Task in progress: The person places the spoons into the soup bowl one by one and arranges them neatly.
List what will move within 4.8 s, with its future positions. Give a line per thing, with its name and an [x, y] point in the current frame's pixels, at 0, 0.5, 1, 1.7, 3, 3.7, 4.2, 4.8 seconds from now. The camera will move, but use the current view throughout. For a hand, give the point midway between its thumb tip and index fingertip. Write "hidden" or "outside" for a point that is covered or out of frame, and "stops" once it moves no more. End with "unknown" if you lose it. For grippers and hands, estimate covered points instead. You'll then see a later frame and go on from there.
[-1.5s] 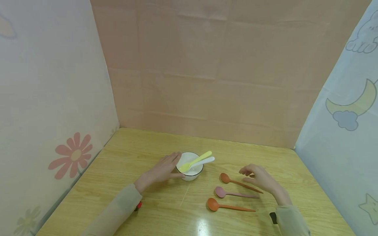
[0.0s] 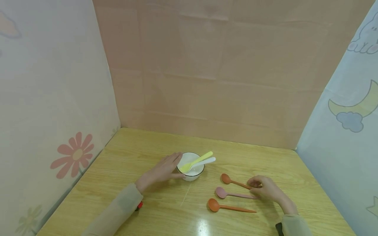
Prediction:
smaller dark orange spoon: [237, 184] [238, 183] [238, 184] [240, 181] [241, 162] [233, 158] [228, 157] [220, 156]
right hand: [253, 191] [253, 192] [254, 193] [257, 189] [258, 168] [250, 162] [245, 160] [236, 158]

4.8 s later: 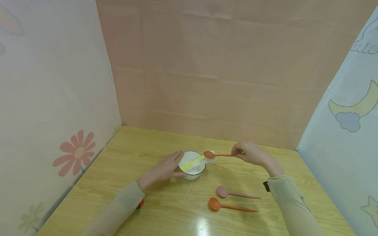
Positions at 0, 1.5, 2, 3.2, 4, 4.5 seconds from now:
smaller dark orange spoon: [223, 155] [206, 157] [203, 158] [198, 161] [198, 163] [199, 166]
right hand: [238, 158] [221, 157] [216, 156] [210, 158] [209, 162] [210, 162]

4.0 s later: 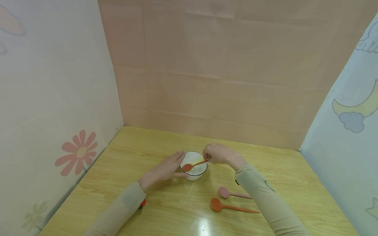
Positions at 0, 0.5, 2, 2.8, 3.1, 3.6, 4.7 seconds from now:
right hand: [211, 163] [212, 163] [225, 163] [236, 172] [241, 177] [246, 184] [250, 198]

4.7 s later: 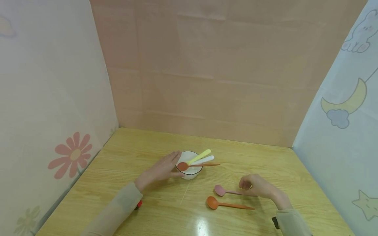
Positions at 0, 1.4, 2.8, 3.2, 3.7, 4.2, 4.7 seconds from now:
pink spoon: [234, 193] [234, 191] [236, 181] [236, 176] [235, 169] [230, 164] [222, 161]
right hand: [245, 194] [246, 197] [250, 185] [252, 180] [250, 172] [244, 166] [237, 163]

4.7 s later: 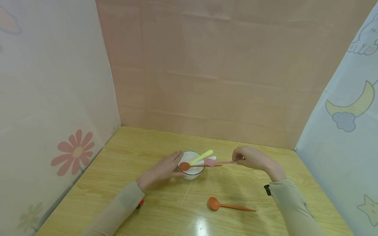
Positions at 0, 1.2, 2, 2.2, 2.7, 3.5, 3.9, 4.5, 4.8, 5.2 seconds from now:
pink spoon: [225, 162] [212, 161] [205, 161] [203, 161] [201, 162] [198, 164] stops
right hand: [239, 165] [226, 161] [219, 160] [217, 160] [214, 160] [210, 162] [208, 166] [208, 168] [208, 166] [209, 163]

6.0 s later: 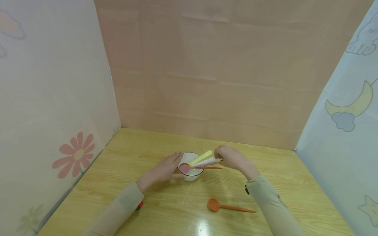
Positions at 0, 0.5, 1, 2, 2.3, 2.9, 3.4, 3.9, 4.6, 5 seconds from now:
right hand: [222, 163] [229, 165] [234, 172] [242, 189] [243, 193] [244, 201] [243, 208] [241, 211] [242, 212] [242, 207]

